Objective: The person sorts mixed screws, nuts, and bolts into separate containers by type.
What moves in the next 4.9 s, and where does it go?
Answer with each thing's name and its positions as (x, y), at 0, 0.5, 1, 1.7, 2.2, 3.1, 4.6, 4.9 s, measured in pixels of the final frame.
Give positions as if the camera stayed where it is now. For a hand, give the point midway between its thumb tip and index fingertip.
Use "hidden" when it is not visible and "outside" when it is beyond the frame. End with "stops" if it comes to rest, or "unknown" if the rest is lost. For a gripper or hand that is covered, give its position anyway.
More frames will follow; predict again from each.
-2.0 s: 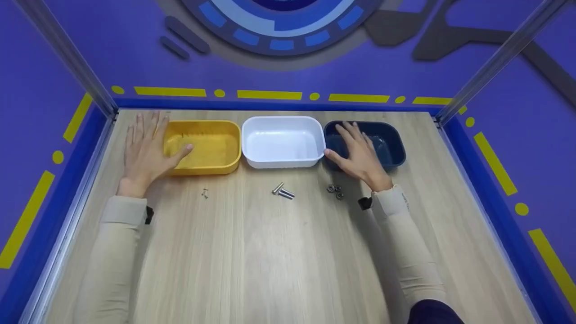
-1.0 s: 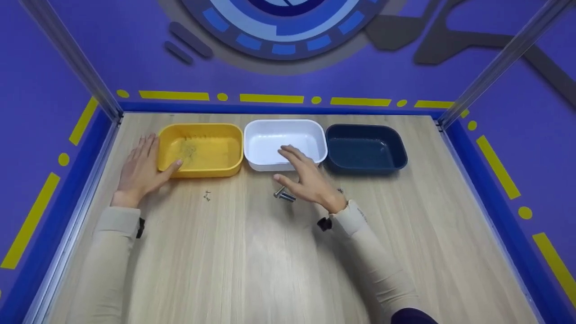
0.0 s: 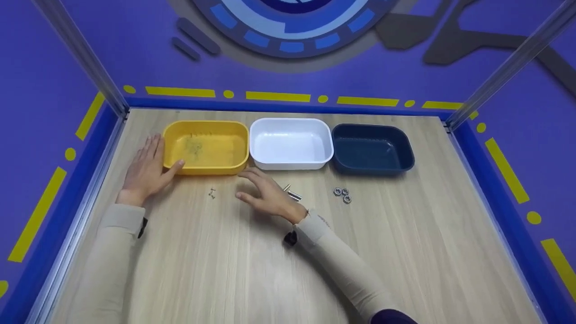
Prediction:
small dark screw: (213, 197) (213, 197) (213, 197) (213, 197) (213, 194) (211, 184) (215, 134) (215, 137)
right hand: (240, 187) (223, 195) (216, 200) (214, 200) (217, 199) (216, 188) (220, 139) (219, 141)

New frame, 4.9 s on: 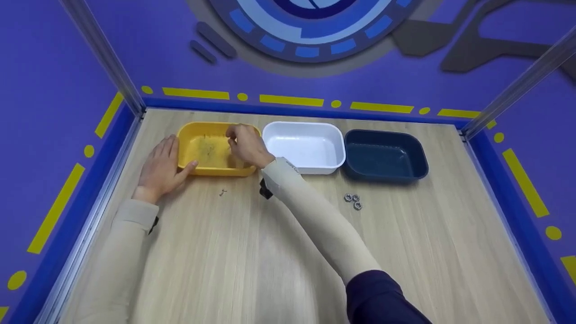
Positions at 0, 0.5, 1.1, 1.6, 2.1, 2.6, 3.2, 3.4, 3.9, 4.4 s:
right hand: (232, 143) (225, 155) (224, 174) (225, 186) (226, 194) (226, 196) (231, 195) stops

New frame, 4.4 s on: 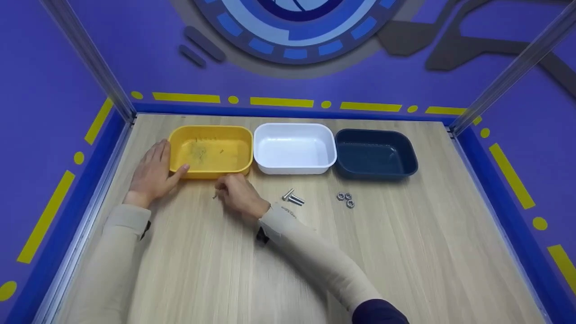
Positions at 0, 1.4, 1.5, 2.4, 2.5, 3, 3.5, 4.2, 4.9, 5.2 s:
small dark screw: (217, 189) (220, 160) (221, 159) (222, 141) (222, 141) (221, 158) stops
right hand: (223, 194) (224, 165) (225, 164) (226, 145) (225, 144) (226, 142) (224, 152) (219, 181) (216, 199) (218, 199)

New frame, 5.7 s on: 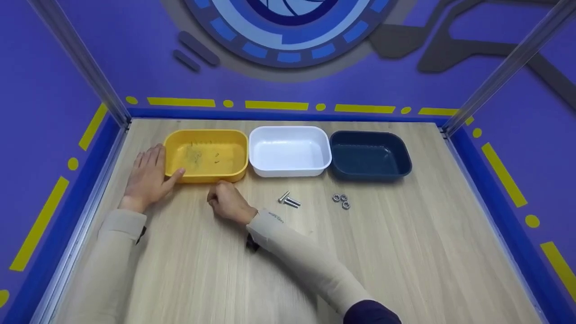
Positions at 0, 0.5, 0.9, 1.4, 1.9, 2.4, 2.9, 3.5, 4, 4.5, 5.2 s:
small dark screw: (209, 201) (208, 201) (204, 198) (203, 189) (207, 175) (212, 162) (217, 150) (219, 145) (219, 156) stops
right hand: (216, 205) (216, 203) (210, 199) (208, 192) (212, 180) (216, 167) (220, 151) (223, 146) (223, 144) (228, 144) (246, 149)

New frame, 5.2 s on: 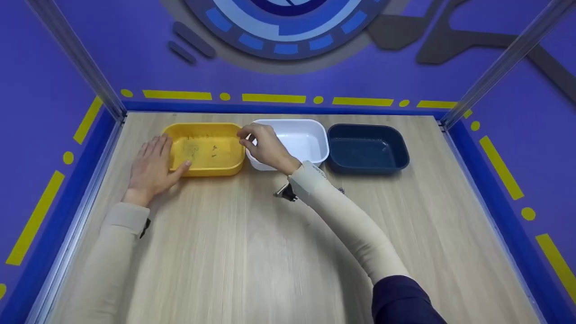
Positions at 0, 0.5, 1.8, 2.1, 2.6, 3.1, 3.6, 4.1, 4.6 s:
silver bolt: (290, 195) (290, 195) (290, 195) (289, 194) (289, 193) (290, 193) (290, 191) (290, 186) (288, 173)
left hand: (184, 153) (209, 154) (253, 150) (258, 148) stops
right hand: (243, 142) (268, 153) (293, 188) (294, 194) (294, 199) (295, 199) (295, 197) (294, 192) (293, 179)

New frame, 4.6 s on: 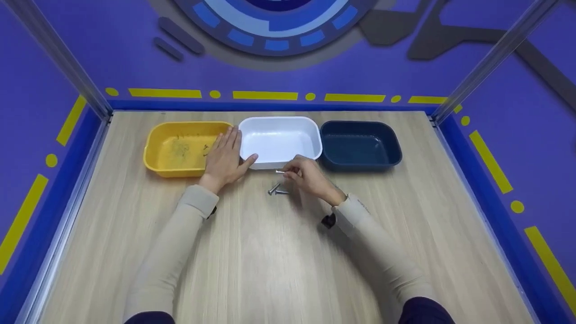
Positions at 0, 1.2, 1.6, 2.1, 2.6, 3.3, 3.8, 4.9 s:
silver bolt: (282, 172) (278, 140) (277, 134) (275, 129) (283, 139) stops
right hand: (287, 177) (283, 145) (281, 138) (280, 133) (280, 128) (283, 135) (285, 144) (286, 169)

